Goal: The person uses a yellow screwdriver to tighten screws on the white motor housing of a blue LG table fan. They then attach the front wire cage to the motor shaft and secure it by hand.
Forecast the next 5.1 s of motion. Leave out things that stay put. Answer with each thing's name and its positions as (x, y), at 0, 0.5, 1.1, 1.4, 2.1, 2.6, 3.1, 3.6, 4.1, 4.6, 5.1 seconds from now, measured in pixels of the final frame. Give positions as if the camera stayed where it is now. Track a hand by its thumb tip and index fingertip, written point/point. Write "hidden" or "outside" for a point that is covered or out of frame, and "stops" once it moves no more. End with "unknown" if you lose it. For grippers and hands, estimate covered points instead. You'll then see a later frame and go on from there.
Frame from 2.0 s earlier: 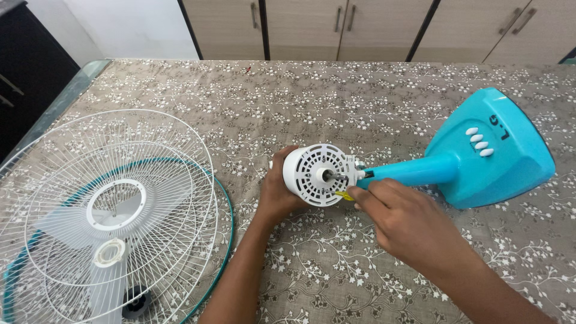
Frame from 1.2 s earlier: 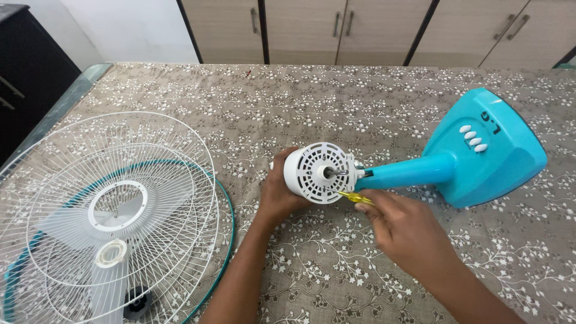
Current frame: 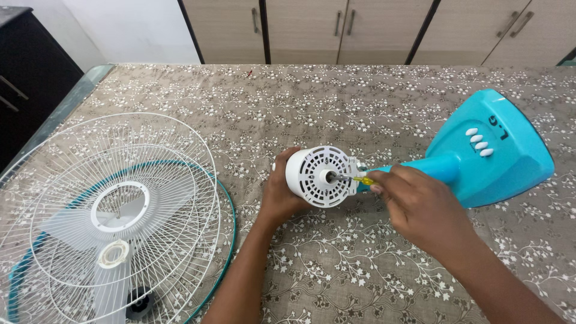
blue LG fan body with white motor: (421, 168) (415, 169) (424, 168) (423, 166) (413, 173) (405, 168) (387, 160) (391, 163) (392, 162) (394, 168) (398, 178)
yellow screwdriver: (366, 181) (364, 183) (362, 181) (361, 180) (385, 182) (424, 225) (415, 201) (375, 121) (354, 129) (353, 130) (367, 147)
left hand: (321, 203)/(297, 150) (321, 204)/(296, 148) (321, 203)/(297, 150) (320, 204)/(298, 149) (323, 202)/(298, 149) (313, 197)/(293, 151) (308, 191)/(293, 158) (304, 189)/(290, 158) (303, 186)/(287, 156) (296, 179)/(285, 158) (298, 189)/(277, 141)
right hand: (386, 196)/(372, 176) (373, 187)/(390, 193) (379, 195)/(374, 178) (365, 194)/(379, 191) (389, 187)/(395, 192) (411, 221)/(419, 221) (391, 190)/(397, 187) (351, 141)/(339, 135) (342, 143)/(345, 148) (338, 146)/(337, 142) (353, 166)/(342, 160)

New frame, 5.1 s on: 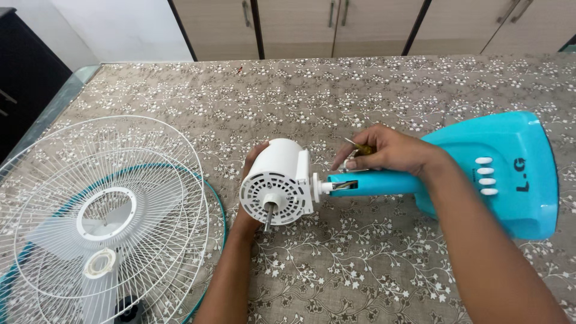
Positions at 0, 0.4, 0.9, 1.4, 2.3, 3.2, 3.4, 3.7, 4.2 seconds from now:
blue LG fan body with white motor: (396, 184) (401, 186) (402, 191) (406, 185) (416, 164) (397, 165) stops
yellow screwdriver: (363, 149) (355, 145) (365, 148) hidden hidden (365, 192) (364, 192) hidden hidden
left hand: (291, 196)/(268, 145) (292, 185)/(270, 147) (282, 174)/(271, 146) (284, 172)/(270, 143) (258, 154)/(271, 132) (333, 160)/(345, 161) (327, 154)/(332, 155) (343, 141)/(335, 143) (343, 137)/(328, 144)
right hand: (349, 169)/(337, 163) (338, 153)/(336, 155) (344, 161)/(344, 157) (367, 203)/(359, 165) (354, 180)/(355, 153) (350, 182)/(354, 162) (346, 182)/(362, 153) (327, 199)/(326, 189) (344, 182)/(356, 169)

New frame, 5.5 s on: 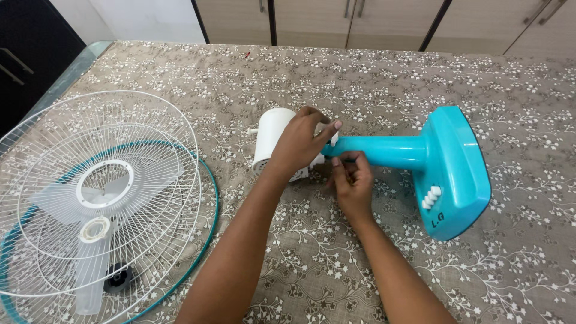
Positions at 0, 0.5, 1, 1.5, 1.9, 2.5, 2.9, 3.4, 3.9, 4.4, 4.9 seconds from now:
blue LG fan body with white motor: (387, 151) (387, 151) (387, 151) (387, 151) (387, 151) (387, 151) (387, 151) (387, 151) (372, 152) stops
yellow screwdriver: hidden hidden hidden hidden hidden (363, 167) (371, 140) (360, 98) (341, 103) (335, 119) (331, 118)
left hand: (340, 126)/(328, 126) (338, 124)/(323, 132) (346, 136)/(335, 134) (333, 120)/(324, 120) (344, 130)/(335, 132) (334, 148)/(333, 127) (317, 141)/(330, 137) (325, 137)/(328, 122) (286, 151)/(262, 129) (288, 157)/(265, 130) (286, 156)/(264, 130)
right hand: (333, 160)/(340, 153) (334, 163)/(353, 140) (336, 162)/(352, 140) (324, 171)/(326, 180) (331, 165)/(332, 177) (357, 172)/(369, 160) (366, 142)/(372, 135) (362, 99)/(370, 88) (347, 104)/(344, 92) (340, 110)/(333, 107) (336, 109)/(330, 100)

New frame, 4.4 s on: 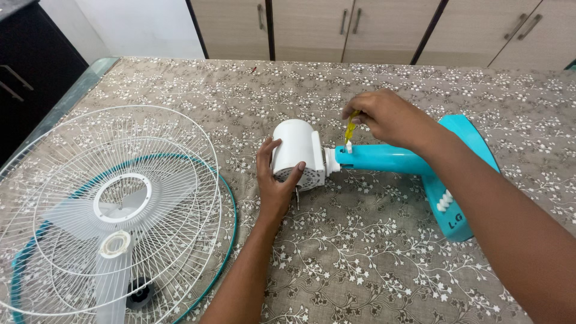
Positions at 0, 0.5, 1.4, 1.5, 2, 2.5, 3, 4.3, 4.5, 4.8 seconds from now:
blue LG fan body with white motor: (392, 159) (391, 157) (389, 157) (387, 157) (391, 159) (391, 159) (387, 162) (402, 152) (401, 151) (395, 149)
yellow screwdriver: (350, 129) (346, 127) (339, 131) (338, 131) (344, 129) (346, 133) (353, 125) (385, 179) (384, 179) (378, 175)
right hand: (354, 120)/(348, 117) (350, 118)/(344, 111) (344, 118)/(341, 115) (342, 118)/(341, 114) (347, 115)/(349, 111) (342, 114)/(362, 121) (357, 101)/(373, 114) (388, 143)/(385, 156) (385, 144)/(383, 157) (377, 145)/(372, 158)

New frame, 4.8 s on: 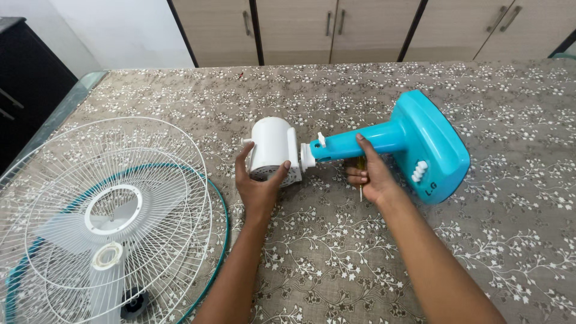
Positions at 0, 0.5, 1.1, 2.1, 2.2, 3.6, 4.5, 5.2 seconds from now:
blue LG fan body with white motor: (373, 140) (371, 139) (368, 137) (374, 136) (373, 135) (380, 144) (394, 144) (395, 141)
yellow screwdriver: (361, 167) (409, 206) hidden hidden hidden hidden hidden hidden
white wire fan cage: (113, 210) (113, 210) (113, 210) (113, 210) (113, 210) (131, 181) (197, 85) (271, 126)
white plastic lock ring: (107, 256) (107, 256) (107, 256) (107, 256) (107, 256) (118, 228) (155, 160) (224, 169)
left hand: (289, 166)/(254, 144) (289, 163)/(251, 144) (266, 178)/(243, 159) (226, 238)/(198, 205) (221, 238)/(193, 205) (189, 226)/(191, 217) (261, 199)/(263, 186) (284, 212)/(292, 209)
right hand: (357, 138)/(354, 151) (410, 217)/(400, 195) (378, 200)/(372, 181) (330, 163)/(310, 130) (326, 155)/(307, 138) (302, 151)/(307, 135) (318, 155)/(316, 139) (317, 142)/(316, 123)

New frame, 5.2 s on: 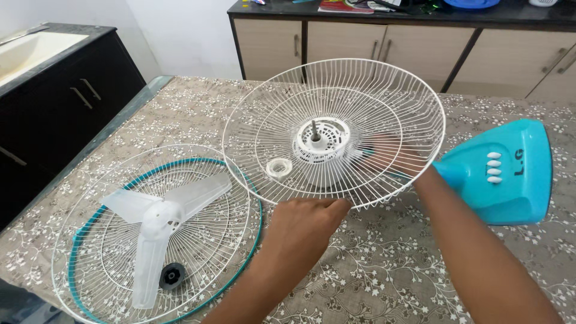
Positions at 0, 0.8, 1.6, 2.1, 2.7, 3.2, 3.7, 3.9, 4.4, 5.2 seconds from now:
blue LG fan body with white motor: (439, 173) (450, 170) (424, 167) (415, 166) (430, 169) (424, 164) (424, 165) (413, 165) (424, 175) (424, 175)
white wire fan cage: (322, 138) (333, 134) (328, 138) (320, 138) (326, 146) (323, 151) (317, 126) (277, 130) (228, 167) (252, 234)
white plastic lock ring: (279, 167) (296, 156) (293, 165) (285, 170) (315, 198) (315, 235) (302, 225) (276, 238) (234, 270) outside
translucent three-blade propeller: (162, 218) (162, 218) (162, 218) (162, 218) (162, 218) (162, 218) (162, 218) (162, 218) (166, 223) (72, 149)
left hand: (327, 215)/(334, 214) (335, 222)/(325, 213) (331, 179)/(319, 179) (331, 180)/(318, 179) (332, 182)/(318, 179) (328, 188)/(312, 183) (323, 208)/(306, 196) (324, 218)/(306, 201) (258, 265)/(234, 220) (81, 196)/(48, 169)
right hand: (358, 161)/(360, 144) (375, 164)/(374, 139) (469, 158)/(427, 149) (414, 159)/(409, 136) (456, 128)/(423, 125) (423, 146)/(418, 133) (441, 137)/(423, 124) (406, 138)/(386, 125) (336, 158)/(328, 140) (351, 197)/(337, 181)

